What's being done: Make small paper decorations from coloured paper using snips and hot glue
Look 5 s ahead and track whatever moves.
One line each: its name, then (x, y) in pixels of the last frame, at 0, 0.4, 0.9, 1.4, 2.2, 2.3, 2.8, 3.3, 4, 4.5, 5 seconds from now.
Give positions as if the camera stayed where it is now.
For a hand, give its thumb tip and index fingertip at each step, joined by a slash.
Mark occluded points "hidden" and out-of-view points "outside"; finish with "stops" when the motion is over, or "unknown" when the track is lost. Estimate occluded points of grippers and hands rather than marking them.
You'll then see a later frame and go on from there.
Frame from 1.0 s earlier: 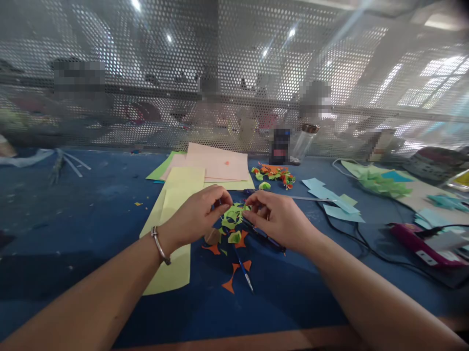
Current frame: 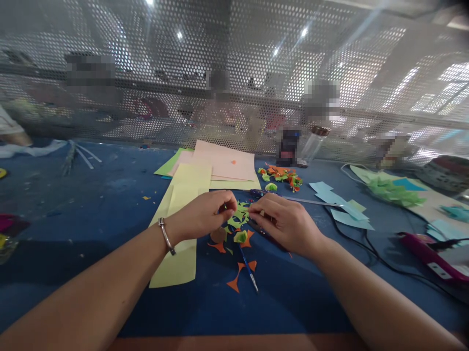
thin pale paper strip: hidden (228, 194) (242, 199) (245, 216) (246, 216) (247, 215) (249, 215) (249, 215) (246, 215) (249, 217) (245, 212)
left hand: (232, 212)/(234, 214) (230, 202)/(232, 201) (249, 201)/(250, 210) (249, 216)/(247, 226) (247, 221)/(250, 228) (247, 221)/(249, 228) (248, 221)/(249, 231) (251, 225)/(251, 231) (250, 224)/(249, 230) (246, 227)/(248, 235) (249, 219)/(245, 209)
right hand: (255, 215)/(250, 215) (260, 208)/(255, 211) (256, 209)/(252, 212) (252, 214)/(247, 216) (250, 215)/(248, 204) (250, 215)/(248, 205) (251, 214)/(251, 216) stops

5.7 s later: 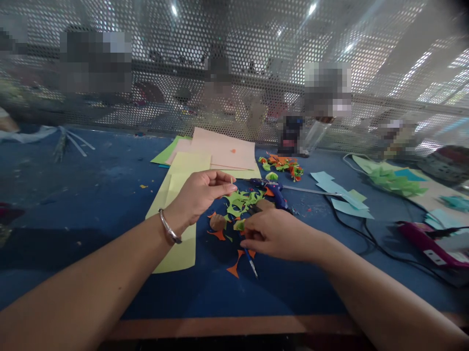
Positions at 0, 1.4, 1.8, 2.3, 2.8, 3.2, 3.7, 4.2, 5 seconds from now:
blue pen-like craft tool: (248, 254) (245, 200) (247, 198) (244, 202) (246, 204) (246, 204) (246, 203) (247, 205) (247, 209)
thin pale paper strip: (232, 181) (221, 174) (232, 196) (231, 206) (231, 209) (230, 209) (232, 206) (234, 207) (232, 211)
left hand: (237, 188)/(235, 184) (227, 180)/(224, 177) (237, 200)/(237, 194) (238, 191)/(234, 204) (239, 204)/(235, 211) (238, 205)/(235, 212) (236, 204)/(236, 206) (237, 204)/(239, 202) (237, 207)/(237, 207)
right hand: (245, 242)/(256, 244) (264, 215)/(259, 212) (263, 209)/(259, 206) (265, 211)/(260, 212) (265, 211)/(261, 213) (264, 210)/(260, 211) (262, 209)/(260, 209) (261, 210)/(261, 213) (259, 213)/(260, 215)

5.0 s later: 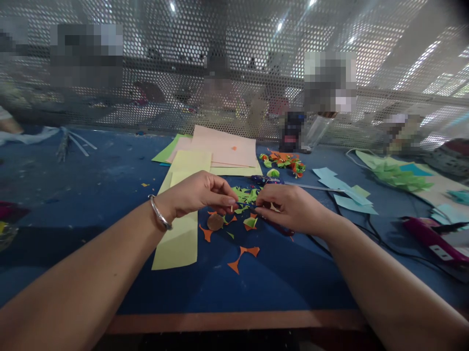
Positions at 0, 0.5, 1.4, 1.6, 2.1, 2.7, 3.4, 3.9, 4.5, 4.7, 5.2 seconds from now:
blue pen-like craft tool: (248, 205) (248, 209) (248, 208) (247, 208) (248, 203) (251, 199) (249, 226) (256, 245) stops
thin pale paper strip: (232, 207) (235, 209) (236, 206) (236, 206) (236, 201) (220, 178) (225, 184) (235, 190) (245, 202) stops
left hand: (238, 203)/(238, 203) (235, 210)/(237, 206) (237, 208)/(238, 203) (237, 208)/(238, 202) (238, 201)/(237, 195) (224, 178)/(220, 172) (228, 183)/(223, 170) (237, 191)/(229, 184) (249, 210)/(246, 194) stops
right hand: (260, 209)/(261, 211) (257, 211)/(262, 212) (257, 212)/(262, 217) (258, 212)/(262, 215) (258, 207)/(263, 210) (262, 204)/(268, 208) (253, 230)/(271, 235) (252, 206)/(258, 212) (254, 207)/(247, 205) (252, 208)/(247, 207) (252, 208)/(249, 209)

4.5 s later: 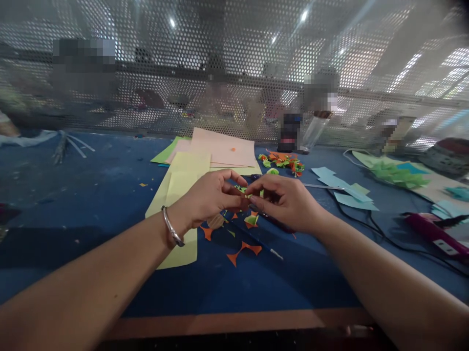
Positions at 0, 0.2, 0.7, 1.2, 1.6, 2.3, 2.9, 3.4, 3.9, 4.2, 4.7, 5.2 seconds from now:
folded green paper flower: (251, 220) (251, 220) (251, 220) (251, 220) (251, 220) (251, 220) (249, 198) (250, 190) stops
thin pale paper strip: (245, 196) (246, 196) (246, 197) (248, 196) (248, 198) (258, 221) hidden hidden hidden hidden hidden hidden
left hand: (250, 203)/(247, 188) (250, 205)/(247, 190) (250, 206)/(248, 190) (251, 203)/(249, 189) (250, 203)/(248, 190) (242, 205)/(241, 194) (248, 195)/(245, 195) (252, 189)/(245, 190) (250, 195)/(248, 188) (250, 192)/(247, 190) (246, 193)/(247, 191) (250, 187)/(253, 191)
right hand: (254, 200)/(247, 198) (253, 201)/(248, 201) (253, 201)/(250, 202) (254, 200)/(252, 201) (254, 200)/(251, 200) (262, 218)/(257, 220) (261, 204)/(254, 203) (261, 198)/(252, 194) (257, 196)/(251, 191) stops

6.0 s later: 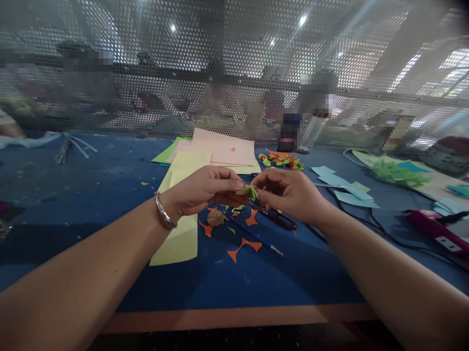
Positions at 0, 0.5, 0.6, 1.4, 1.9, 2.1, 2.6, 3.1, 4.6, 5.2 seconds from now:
blue hot glue gun: hidden hidden hidden hidden hidden hidden (274, 182) (282, 159) (285, 146) (270, 161)
folded green paper flower: (248, 192) (249, 197) (250, 197) (250, 196) (250, 192) (249, 188) (233, 170) (224, 162) (227, 169) (229, 175)
left hand: (248, 187)/(245, 190) (249, 189)/(244, 194) (249, 193)/(245, 196) (244, 200)/(243, 197) (245, 191)/(241, 188) (243, 191)/(241, 184) (230, 171)/(226, 170) (223, 163)/(218, 163) (226, 168)/(221, 169) (224, 175)/(223, 175)
right hand: (255, 194)/(251, 193) (256, 197)/(252, 197) (256, 197)/(252, 197) (258, 197)/(253, 197) (257, 194)/(253, 193) (258, 187)/(257, 189) (278, 190)/(288, 193) (288, 167)/(293, 170) (276, 169)/(290, 171) (269, 182)/(284, 185)

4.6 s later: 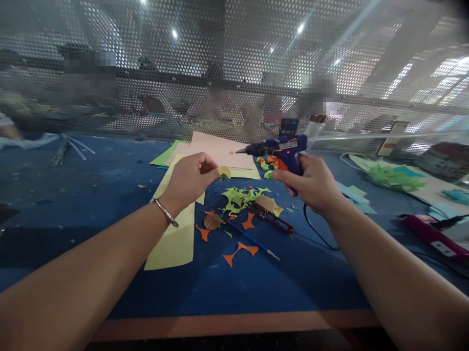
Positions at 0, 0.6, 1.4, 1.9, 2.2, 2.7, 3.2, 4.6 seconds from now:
blue hot glue gun: (281, 151) (267, 166) (266, 167) (269, 164) (270, 171) (263, 181) hidden hidden
folded green paper flower: (224, 173) (227, 178) (227, 183) (230, 184) (231, 180) (239, 184) (245, 185) (244, 185)
left hand: (223, 172)/(219, 172) (222, 179)/(221, 179) (222, 182)/(221, 182) (225, 184)/(224, 184) (228, 179)/(225, 180) (236, 182)/(231, 183) (244, 184)/(240, 188) (246, 193)/(238, 188)
right hand: (273, 173)/(286, 176) (266, 186)/(281, 189) (267, 187)/(282, 191) (268, 183)/(285, 188) (271, 179)/(280, 189) (258, 180)/(267, 189) (252, 191)/(252, 196) (251, 190)/(252, 194)

